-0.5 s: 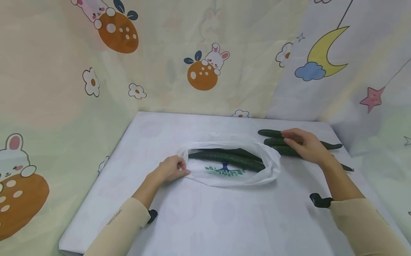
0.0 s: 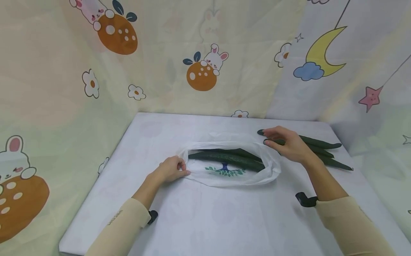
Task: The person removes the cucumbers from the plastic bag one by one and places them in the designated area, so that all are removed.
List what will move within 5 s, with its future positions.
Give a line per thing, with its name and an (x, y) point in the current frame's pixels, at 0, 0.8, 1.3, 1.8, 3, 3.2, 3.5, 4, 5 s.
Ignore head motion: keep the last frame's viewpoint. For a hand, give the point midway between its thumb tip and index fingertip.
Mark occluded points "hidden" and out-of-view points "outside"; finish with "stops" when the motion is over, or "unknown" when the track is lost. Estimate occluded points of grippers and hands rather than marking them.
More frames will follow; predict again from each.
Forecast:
dark green cucumber: (228, 159) (228, 159) (228, 159) (228, 159) (228, 158) (228, 160) (228, 161) (227, 161) (225, 149)
right hand: (267, 139) (246, 143) (236, 151) (233, 154) (232, 160) (231, 161) (230, 163) (229, 163) (233, 154)

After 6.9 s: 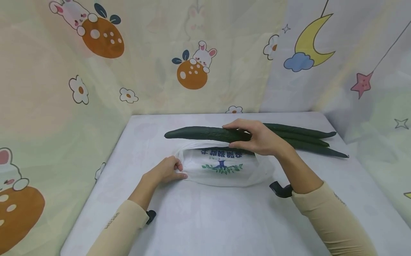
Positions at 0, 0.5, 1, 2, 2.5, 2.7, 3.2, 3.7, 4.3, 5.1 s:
dark green cucumber: (213, 134) (239, 132) (257, 132) (286, 145) (295, 150) (299, 152) (304, 152) (306, 155) (310, 157) (312, 155)
right hand: (229, 139) (249, 137) (265, 137) (293, 149) (300, 153) (302, 154) (307, 154) (311, 156) (314, 159) (314, 153)

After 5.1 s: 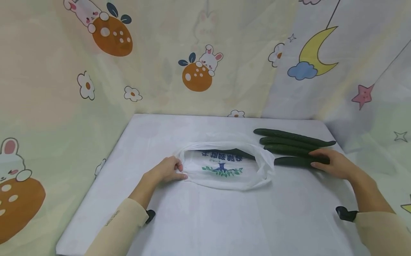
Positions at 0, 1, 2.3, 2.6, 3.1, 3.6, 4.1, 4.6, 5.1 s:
right hand: (314, 160) (297, 143) (268, 145) (263, 144) (250, 145) (241, 147) (232, 151) (220, 154) (218, 157)

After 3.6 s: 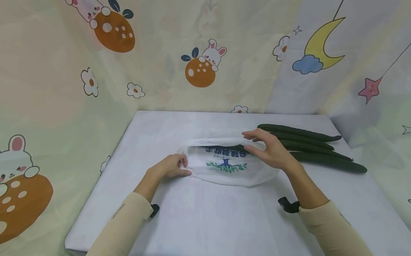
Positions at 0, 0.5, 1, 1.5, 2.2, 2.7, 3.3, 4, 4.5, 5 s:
slender dark green cucumber: (234, 147) (234, 147) (234, 147) (234, 147) (227, 146) (228, 142) (229, 141) (230, 140) (229, 145) (230, 148)
right hand: (246, 143) (237, 147) (225, 150) (223, 154) (221, 155) (224, 149) (228, 146) (230, 146) (227, 151) (228, 153)

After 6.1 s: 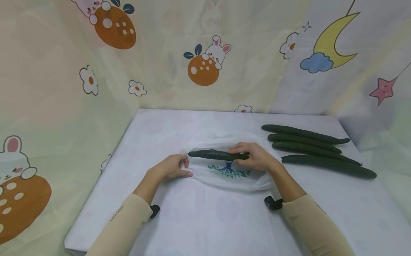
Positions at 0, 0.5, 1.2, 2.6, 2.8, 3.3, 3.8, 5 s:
slender dark green cucumber: (228, 156) (223, 156) (209, 147) (242, 142) (252, 142) (266, 146) (279, 151) (314, 165)
right hand: (232, 159) (228, 159) (217, 151) (253, 147) (261, 148) (275, 152) (288, 157) (323, 172)

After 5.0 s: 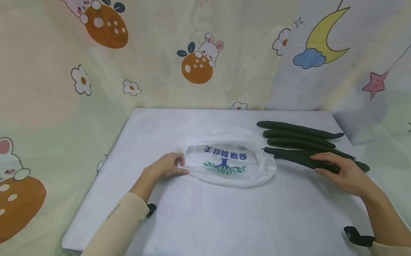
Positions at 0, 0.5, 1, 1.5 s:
slender dark green cucumber: (307, 160) (316, 164) (318, 167) (323, 167)
right hand: (316, 167) (327, 170) (327, 170) (326, 166)

